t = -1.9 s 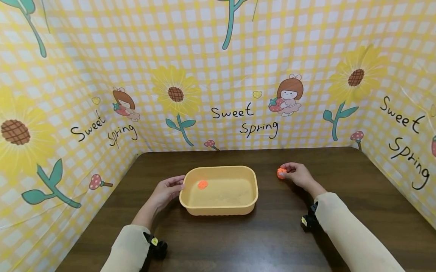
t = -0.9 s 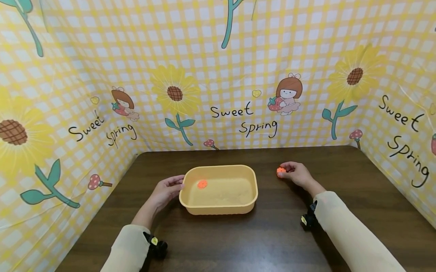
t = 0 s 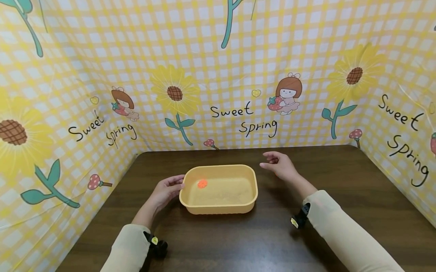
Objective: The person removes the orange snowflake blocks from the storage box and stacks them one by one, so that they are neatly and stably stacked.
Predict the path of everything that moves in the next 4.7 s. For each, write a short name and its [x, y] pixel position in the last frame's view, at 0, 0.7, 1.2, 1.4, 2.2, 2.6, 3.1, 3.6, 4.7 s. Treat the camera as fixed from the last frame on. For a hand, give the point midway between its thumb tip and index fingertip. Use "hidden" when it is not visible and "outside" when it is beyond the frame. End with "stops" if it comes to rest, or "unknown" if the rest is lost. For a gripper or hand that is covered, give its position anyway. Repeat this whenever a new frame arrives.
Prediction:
orange snowflake block: [202, 183] [202, 183] [202, 183] [202, 183] [202, 183] [202, 184] [201, 185] [201, 189] [201, 194]
right hand: [253, 159] [223, 163] [208, 169] [203, 173] [193, 183] [193, 184] [194, 186] [194, 190] [193, 193]

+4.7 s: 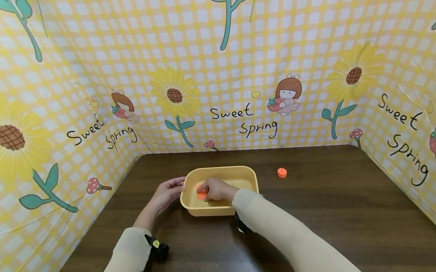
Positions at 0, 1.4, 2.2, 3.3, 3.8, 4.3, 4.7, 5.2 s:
orange snowflake block: [202, 196] [206, 189] [221, 175] [262, 160] [277, 162] [282, 167] stops
right hand: [194, 195] [198, 189] [212, 176] [252, 160] [266, 163] [272, 167] stops

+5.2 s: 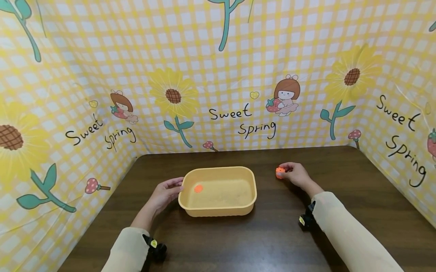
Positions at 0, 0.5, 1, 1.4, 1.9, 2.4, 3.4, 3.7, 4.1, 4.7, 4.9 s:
right hand: [270, 170] [270, 171] [271, 171] [269, 166] [255, 160] [234, 161] [197, 174] [190, 179] [187, 182] [188, 188] [189, 189]

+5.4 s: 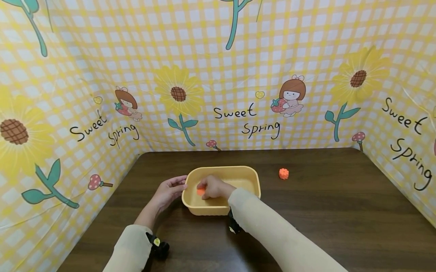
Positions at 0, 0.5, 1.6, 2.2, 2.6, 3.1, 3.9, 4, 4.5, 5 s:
orange snowflake block: [201, 192] [201, 193] [203, 192] [210, 184] [220, 177] [236, 173] [271, 165] [274, 164] [283, 165] [285, 169]
right hand: [193, 192] [193, 193] [195, 192] [202, 183] [211, 177] [226, 172] [260, 164] [263, 164] [273, 164] [275, 168]

